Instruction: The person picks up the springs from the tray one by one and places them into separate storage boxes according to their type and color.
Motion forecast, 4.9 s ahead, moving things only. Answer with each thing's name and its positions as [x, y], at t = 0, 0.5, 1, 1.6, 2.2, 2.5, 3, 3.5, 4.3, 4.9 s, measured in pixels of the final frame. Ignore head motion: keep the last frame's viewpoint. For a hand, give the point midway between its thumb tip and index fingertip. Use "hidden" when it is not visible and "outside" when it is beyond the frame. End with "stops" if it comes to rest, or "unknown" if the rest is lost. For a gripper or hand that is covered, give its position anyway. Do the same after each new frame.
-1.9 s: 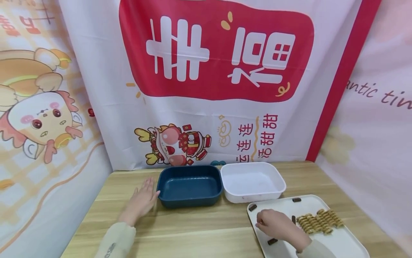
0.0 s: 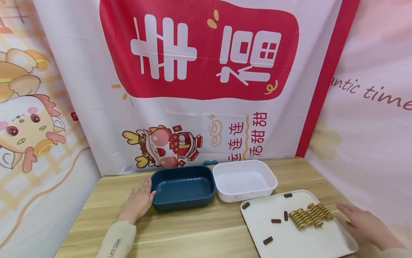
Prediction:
cream plastic tray: [297, 226] [297, 226] [297, 226] [296, 226] [281, 229] [270, 231] [254, 234] [237, 236] [220, 237] [209, 238]
right hand: [334, 213] [331, 217] [327, 213] [327, 218] [313, 220] [303, 223] [290, 227] [276, 232] [261, 236] [252, 237]

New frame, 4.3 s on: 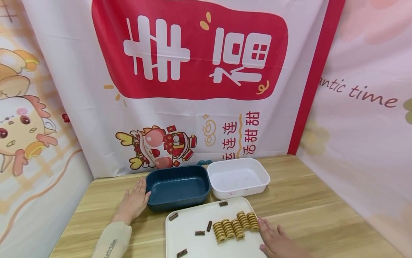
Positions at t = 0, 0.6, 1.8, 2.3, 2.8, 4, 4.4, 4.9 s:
cream plastic tray: [215, 234] [205, 235] [202, 223] stops
yellow coil spring: [219, 232] [219, 232] [206, 235] hidden hidden [207, 216] [211, 187] [219, 167]
right hand: [256, 231] [247, 233] [202, 237] [200, 235] [198, 236] [203, 215] [207, 182] [216, 164]

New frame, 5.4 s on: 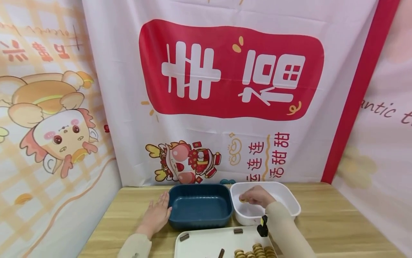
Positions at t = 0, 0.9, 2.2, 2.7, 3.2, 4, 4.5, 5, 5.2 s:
yellow coil spring: [243, 198] [238, 205] hidden [243, 208] stops
right hand: [237, 196] [235, 207] [228, 223] [234, 257] stops

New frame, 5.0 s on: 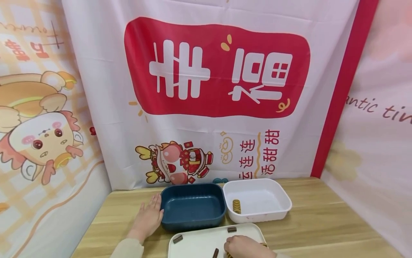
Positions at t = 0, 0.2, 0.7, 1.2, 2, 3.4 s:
yellow coil spring: [229, 254] [229, 254] [230, 254] [226, 253] [229, 239] [241, 199]
right hand: [226, 256] [226, 257] outside [222, 254] [223, 233] [235, 198]

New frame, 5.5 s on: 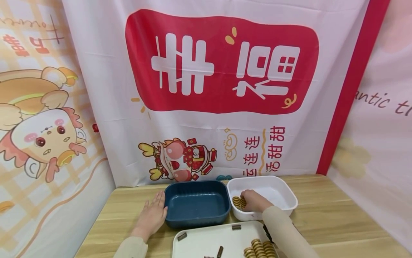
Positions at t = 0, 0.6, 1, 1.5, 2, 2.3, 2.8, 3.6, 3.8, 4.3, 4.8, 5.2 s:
right hand: [238, 205] [239, 203] [240, 198] [233, 201] [227, 230] [232, 244] [243, 249] outside stops

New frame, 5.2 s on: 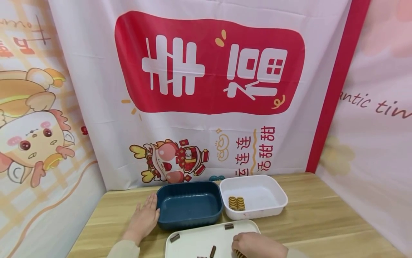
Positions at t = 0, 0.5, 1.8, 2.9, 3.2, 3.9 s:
yellow coil spring: [239, 253] [236, 249] [233, 236] [237, 215] [237, 208] [242, 197]
right hand: outside [228, 252] [227, 233] [230, 210] [231, 204] [238, 191]

